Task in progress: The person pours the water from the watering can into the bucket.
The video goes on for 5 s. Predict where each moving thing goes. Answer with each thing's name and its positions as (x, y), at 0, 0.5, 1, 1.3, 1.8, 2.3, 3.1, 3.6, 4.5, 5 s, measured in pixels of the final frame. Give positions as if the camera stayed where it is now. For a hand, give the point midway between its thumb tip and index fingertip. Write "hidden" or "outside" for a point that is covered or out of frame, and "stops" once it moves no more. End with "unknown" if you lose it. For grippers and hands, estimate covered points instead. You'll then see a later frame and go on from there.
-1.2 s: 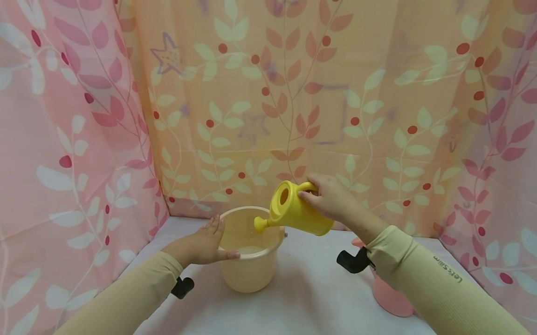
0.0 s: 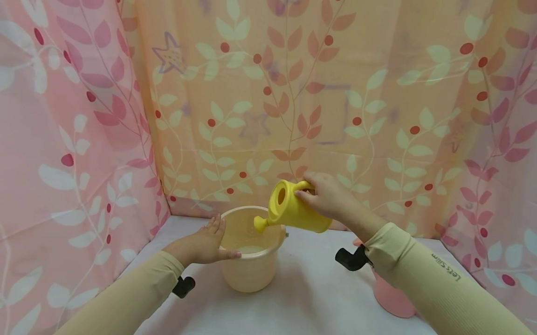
yellow watering can: (300, 208) (298, 208) (298, 207) (297, 209) (295, 209) (294, 208) (288, 207) stops
right hand: (299, 195) (295, 194) (292, 191) (289, 193) (285, 193) (279, 189) (280, 194) stops

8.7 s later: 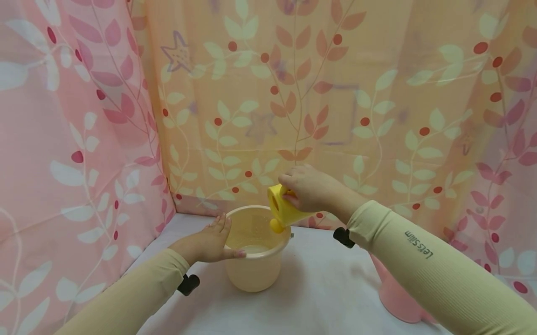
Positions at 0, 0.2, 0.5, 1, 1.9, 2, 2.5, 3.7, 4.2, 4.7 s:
yellow watering can: (294, 206) (297, 206) (305, 205) (312, 209) (322, 217) (323, 220) (326, 233) (341, 246) (327, 249) (321, 254)
right hand: (286, 196) (288, 193) (298, 192) (312, 193) (337, 203) (339, 206) (349, 221) (365, 248) (350, 254) (345, 257)

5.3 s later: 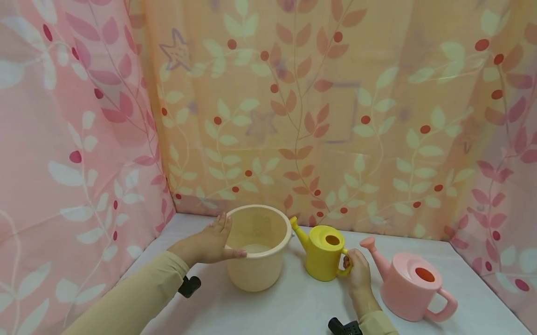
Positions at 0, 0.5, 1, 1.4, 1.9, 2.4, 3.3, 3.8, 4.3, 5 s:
right hand: (349, 257) (347, 257) (346, 251) (352, 240) (373, 234) (424, 249) unknown

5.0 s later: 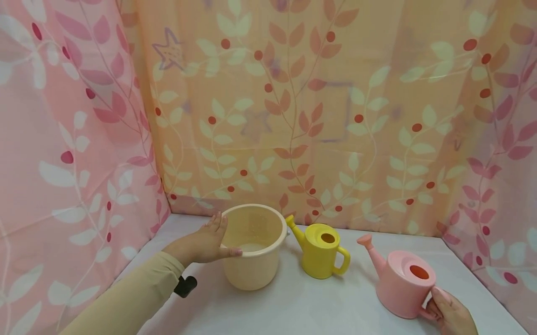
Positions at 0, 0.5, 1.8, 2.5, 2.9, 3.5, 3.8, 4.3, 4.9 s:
pink watering can: (404, 285) (405, 284) (381, 230) (344, 213) (327, 212) (315, 214) stops
right hand: (434, 298) (439, 296) (408, 236) (369, 211) (351, 207) (334, 207) (330, 205) (325, 204) (322, 201)

